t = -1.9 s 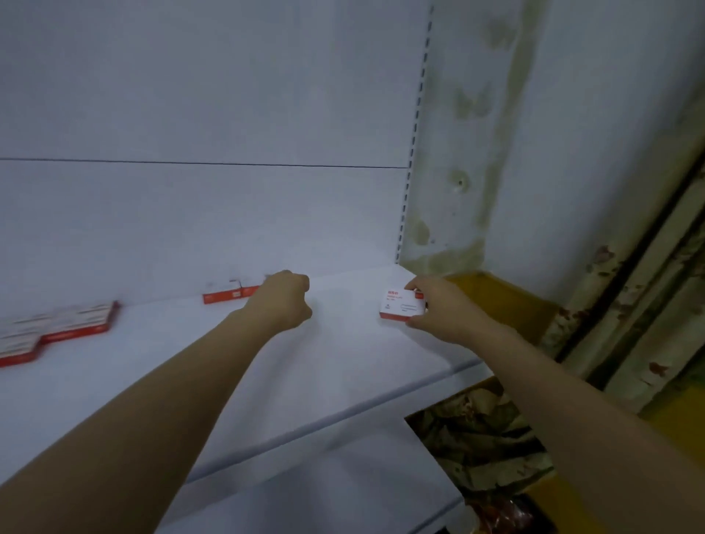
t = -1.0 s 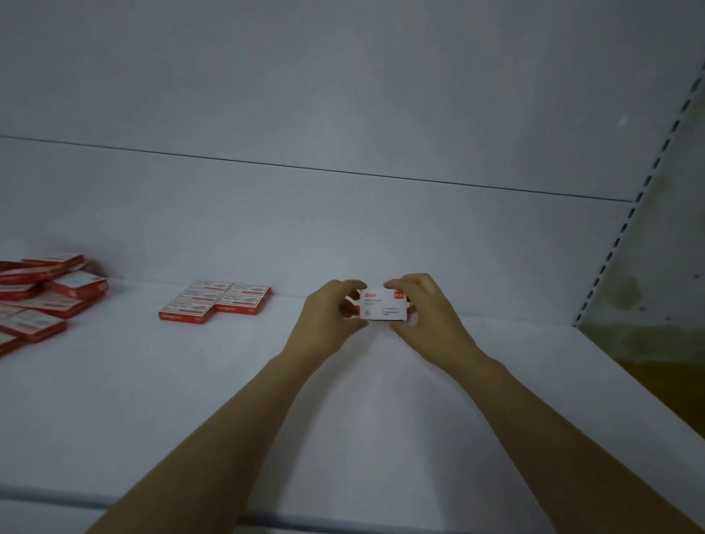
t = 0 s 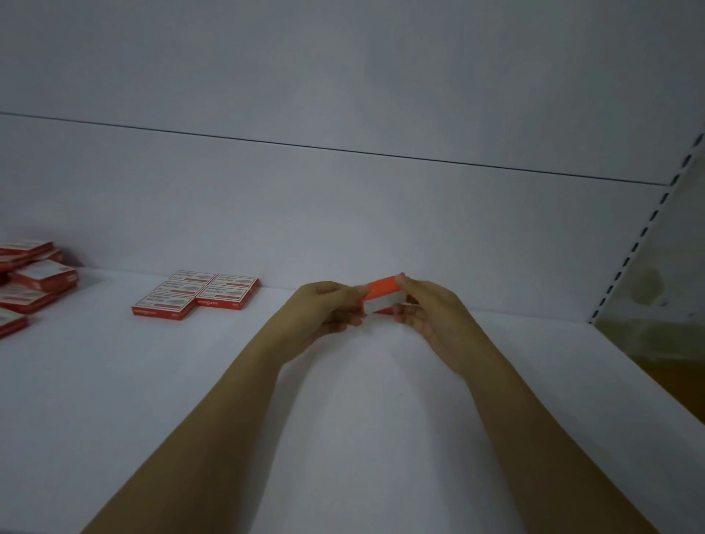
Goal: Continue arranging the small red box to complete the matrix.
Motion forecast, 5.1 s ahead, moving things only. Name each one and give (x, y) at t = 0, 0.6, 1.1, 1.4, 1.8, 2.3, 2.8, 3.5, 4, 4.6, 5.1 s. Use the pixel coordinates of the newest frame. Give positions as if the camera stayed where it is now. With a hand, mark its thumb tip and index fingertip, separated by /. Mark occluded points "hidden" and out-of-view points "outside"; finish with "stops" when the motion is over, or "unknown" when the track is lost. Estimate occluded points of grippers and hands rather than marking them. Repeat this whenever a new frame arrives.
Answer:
small red box with plain white top: (382, 294) (374, 294) (381, 290) (378, 276) (382, 289) (380, 302) (373, 300) (348, 319) stops
left hand: (367, 290)/(366, 299) (366, 319)/(362, 284) (367, 301)/(362, 271) (357, 292)/(356, 257) (368, 295)/(361, 266) (370, 304)/(361, 292) (361, 319)/(358, 283) (343, 329)/(327, 306) (337, 324)/(335, 309) (153, 308)/(146, 282) outside
right hand: (396, 277)/(388, 284) (385, 308)/(391, 272) (390, 305)/(403, 276) (397, 293)/(403, 265) (397, 301)/(400, 271) (396, 306)/(393, 294) (386, 319)/(396, 287) (359, 324)/(364, 301) (361, 315)/(364, 297) (245, 296)/(259, 280) outside/(1, 282)

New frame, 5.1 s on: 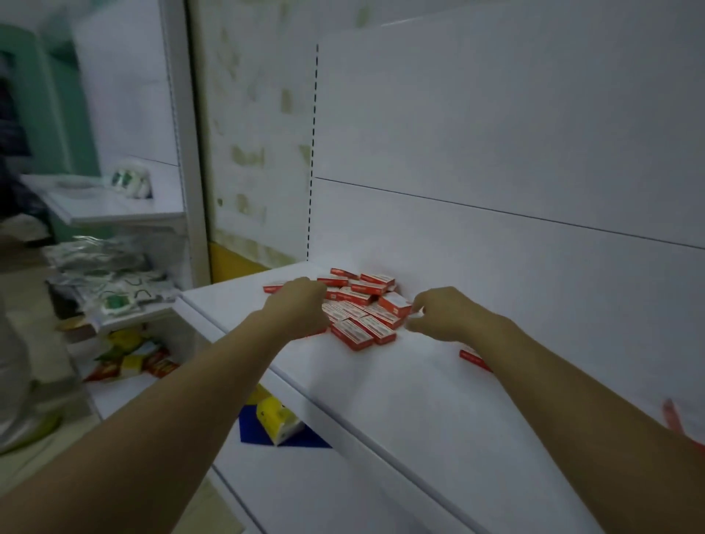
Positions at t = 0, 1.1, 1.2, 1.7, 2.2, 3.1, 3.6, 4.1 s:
small red box with plain white top: hidden (299, 282) (308, 277) (411, 342) outside outside outside outside
left hand: (329, 313)/(324, 295) (263, 283)/(261, 275) (268, 281)/(268, 272) (371, 312)/(376, 302) outside outside outside outside
right hand: (403, 320)/(411, 311) (309, 299)/(308, 278) (318, 293)/(319, 271) (436, 371)/(457, 340) outside outside outside outside

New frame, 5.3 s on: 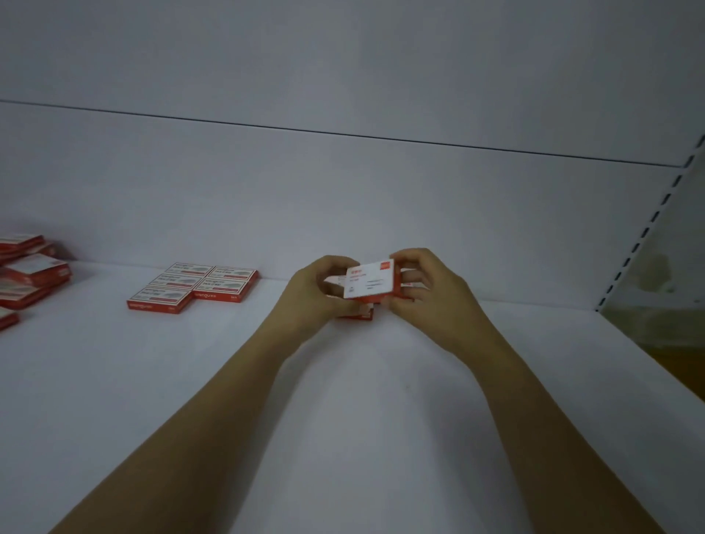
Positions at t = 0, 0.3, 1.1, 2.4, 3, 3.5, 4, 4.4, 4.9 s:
small red box with plain white top: (370, 280) (375, 294) (378, 268) (393, 307) stops
small red box with plain white top: (36, 269) (36, 269) (36, 269) (36, 269) (36, 269) (36, 269) (36, 269) (21, 264) (72, 251)
left hand: (366, 311)/(362, 269) (382, 320)/(381, 272) (362, 290)/(356, 244) (338, 309)/(341, 291) (324, 302)/(332, 288) outside outside outside outside
right hand: (380, 297)/(389, 262) (372, 329)/(378, 298) (390, 289)/(401, 247) (405, 319)/(405, 300) (404, 314)/(402, 292) (192, 298)/(193, 274) outside/(7, 266) (3, 274)/(39, 266) (45, 262)/(81, 235)

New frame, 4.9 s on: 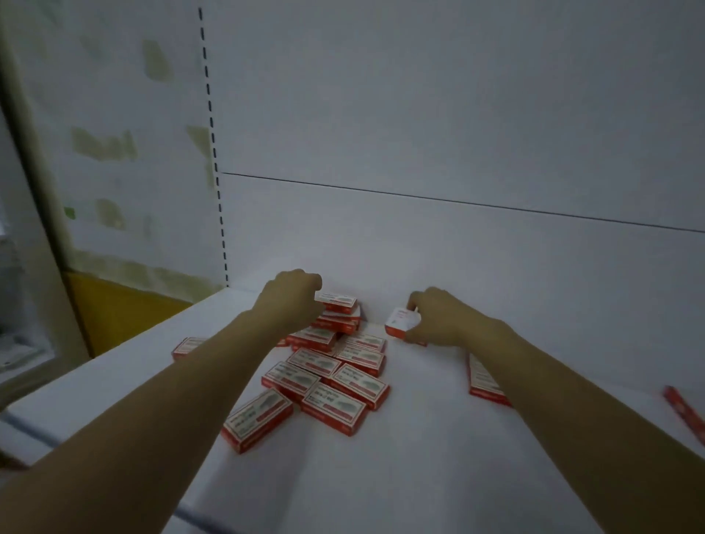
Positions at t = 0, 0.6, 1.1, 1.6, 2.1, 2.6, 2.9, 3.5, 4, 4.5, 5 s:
small red box with plain white top: (404, 324) outside outside outside outside outside outside outside outside outside outside
left hand: (322, 300)/(318, 284) (547, 370)/(541, 340) outside outside outside outside outside outside outside outside outside
right hand: (395, 335)/(407, 308) outside outside outside outside outside outside outside outside outside outside

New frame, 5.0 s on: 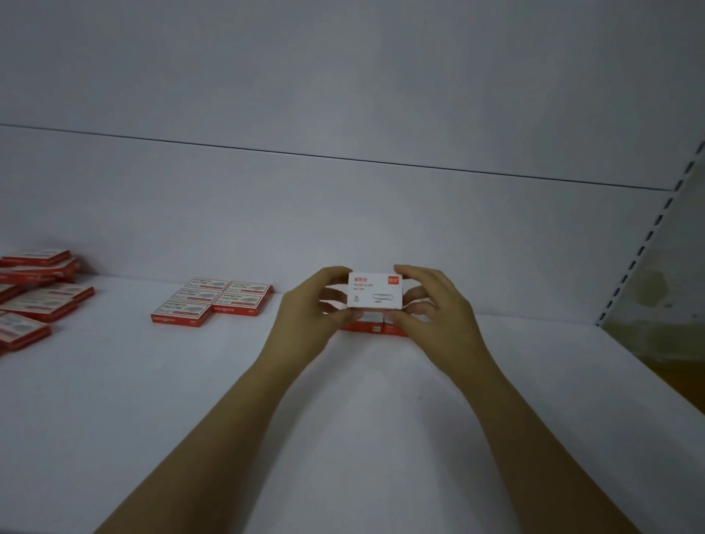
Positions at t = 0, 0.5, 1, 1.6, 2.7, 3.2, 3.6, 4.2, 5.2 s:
small red box with plain white top: (374, 291) (370, 316) (361, 337) (363, 333) hidden hidden hidden (371, 336) (371, 336)
slim red staple box with printed label: hidden hidden hidden hidden outside outside outside outside (361, 336)
left hand: (360, 308)/(353, 269) (356, 335)/(351, 299) (353, 351)/(341, 338) (355, 339)/(344, 325) outside outside outside outside (302, 349)/(307, 305)
right hand: (385, 308)/(395, 264) (378, 333)/(382, 298) (373, 353)/(374, 332) (368, 345)/(374, 320) outside/(10, 299) outside outside outside/(8, 284) (358, 351)/(362, 311)

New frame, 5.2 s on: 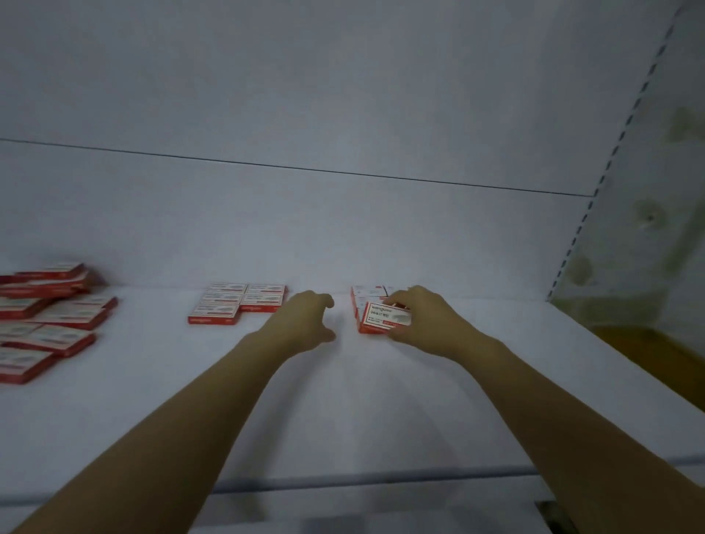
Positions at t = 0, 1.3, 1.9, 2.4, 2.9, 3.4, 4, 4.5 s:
slim red staple box with printed label: (384, 318) (273, 293) (266, 280) (272, 290) (271, 270) (266, 276) (263, 313) (258, 313)
left hand: (335, 333)/(331, 298) (250, 273)/(258, 294) (263, 302)/(271, 276) (278, 307)/(274, 275) (259, 282)/(249, 255) (251, 284)/(244, 256) (207, 320)/(199, 296) (199, 318)/(201, 305)
right hand: (385, 329)/(382, 298) (287, 274)/(281, 292) (257, 290)/(256, 258) (275, 311)/(270, 289) (285, 280)/(283, 259) (277, 287)/(278, 255) (275, 319)/(274, 299) (270, 319)/(267, 304)

